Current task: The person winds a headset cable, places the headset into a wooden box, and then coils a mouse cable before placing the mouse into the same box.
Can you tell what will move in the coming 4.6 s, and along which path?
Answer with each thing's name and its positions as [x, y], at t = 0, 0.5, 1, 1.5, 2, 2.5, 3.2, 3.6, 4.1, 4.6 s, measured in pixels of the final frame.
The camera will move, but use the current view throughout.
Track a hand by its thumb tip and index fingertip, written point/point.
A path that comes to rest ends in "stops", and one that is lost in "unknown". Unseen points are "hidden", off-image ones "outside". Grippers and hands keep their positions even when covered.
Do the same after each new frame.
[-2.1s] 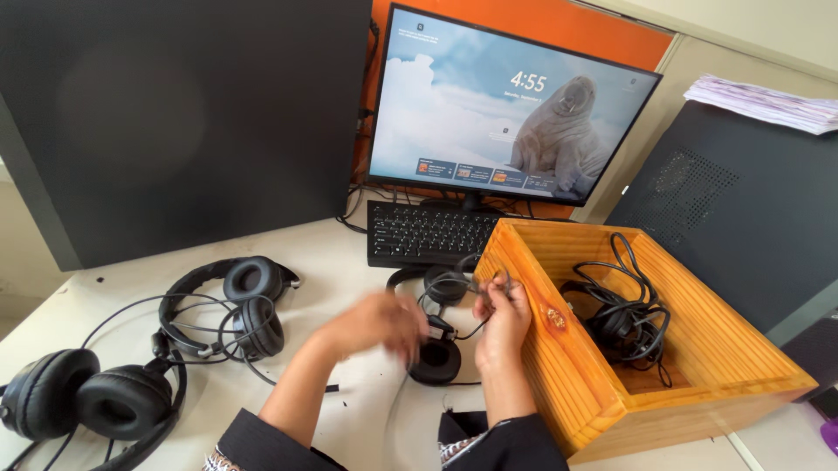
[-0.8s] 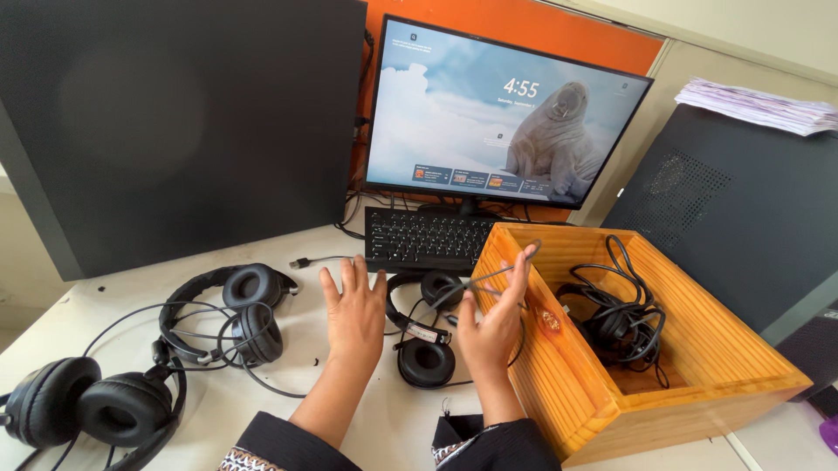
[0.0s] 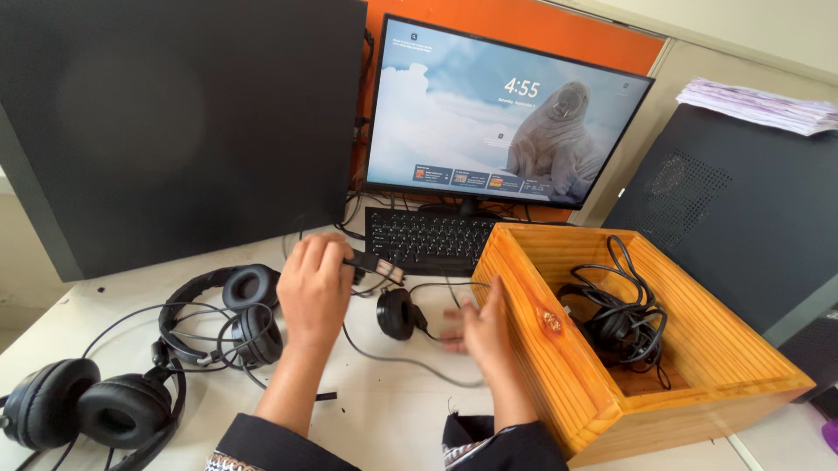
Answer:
black wired headset: [376, 288] [399, 302] [380, 285] [336, 246] [387, 276] [389, 287] [421, 296] [418, 300] [404, 283] [397, 274]
left hand: [343, 259]/[345, 253] [382, 280]/[377, 246] [328, 244]/[310, 247] [304, 229]/[286, 242] [360, 248]/[348, 240] [400, 293]/[358, 270] [424, 347]/[424, 278] [428, 351]/[426, 281] [422, 341]/[421, 268] [369, 296]/[370, 241]
right hand: [467, 304]/[496, 282] [417, 306]/[428, 288] [516, 280]/[494, 273] [485, 309]/[483, 270] [394, 293]/[421, 267] [438, 282]/[436, 284] [449, 286]/[433, 286] [440, 291]/[427, 291] [450, 278]/[432, 267] [466, 280]/[449, 263]

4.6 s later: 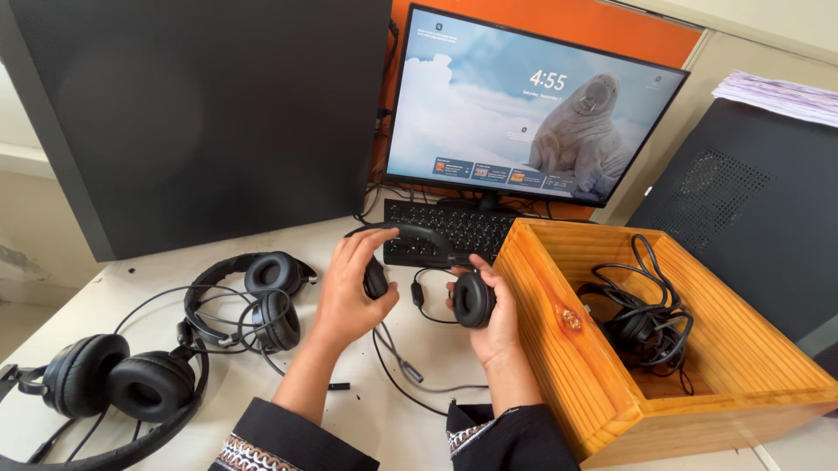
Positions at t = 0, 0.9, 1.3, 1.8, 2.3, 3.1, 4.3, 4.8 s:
black wired headset: [419, 268] [416, 301] [395, 295] [382, 294] [348, 256] [384, 281] [365, 261] [389, 279]
left hand: [392, 288]/[394, 234] [371, 266]/[348, 232] [341, 241]/[345, 242] [322, 245]/[332, 252] [278, 244]/[290, 245] [402, 309]/[397, 253] [395, 272]/[375, 265] [417, 332]/[418, 317]
right hand: [488, 276]/[471, 258] [506, 280]/[473, 267] [464, 285]/[454, 277] [442, 286]/[455, 270] [430, 298]/[425, 307] [451, 287]/[430, 292] [474, 278]/[469, 264] [483, 276]/[481, 264]

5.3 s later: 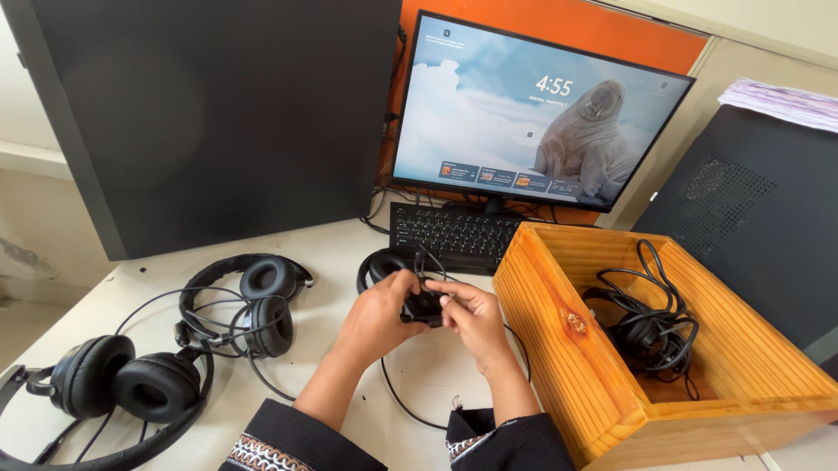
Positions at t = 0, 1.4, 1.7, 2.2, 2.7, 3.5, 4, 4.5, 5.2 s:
black wired headset: [406, 281] [407, 276] [404, 271] [410, 278] [415, 274] [401, 266] [425, 284] [427, 283] [430, 290]
left hand: [424, 331]/[411, 290] [408, 310]/[401, 294] [416, 310]/[414, 283] [421, 299]/[414, 271] [420, 279]/[403, 271] [401, 266]/[387, 258] [397, 263]/[418, 286] [396, 264]/[418, 300] [431, 313]/[427, 287]
right hand: [440, 300]/[428, 284] [455, 303]/[452, 297] [432, 314]/[418, 301] [424, 310]/[418, 307] [439, 294]/[432, 299] [447, 314]/[435, 296] [416, 310]/[415, 304] [417, 311]/[409, 288] [496, 274]/[496, 281]

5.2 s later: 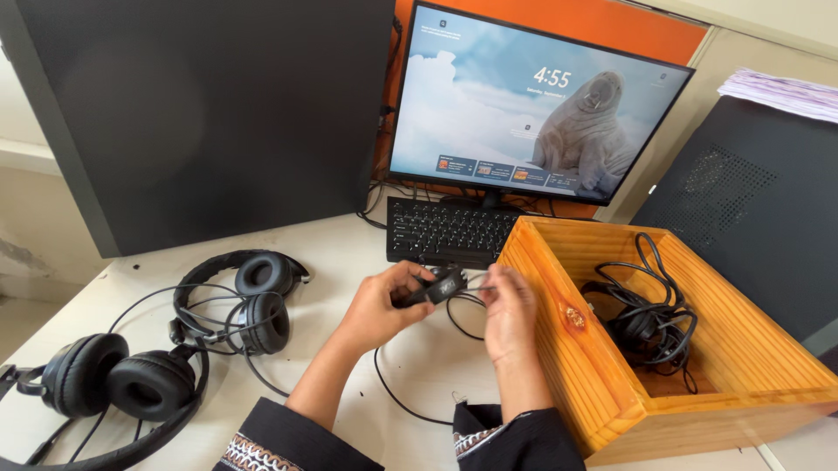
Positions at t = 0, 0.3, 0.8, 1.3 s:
left hand: [431, 308]/[427, 282] [421, 282]/[411, 264] [429, 301]/[416, 270] [399, 270]/[399, 261]
right hand: [496, 269]/[497, 276] [518, 266]/[512, 298] [434, 295]/[428, 297] [454, 287]/[460, 295]

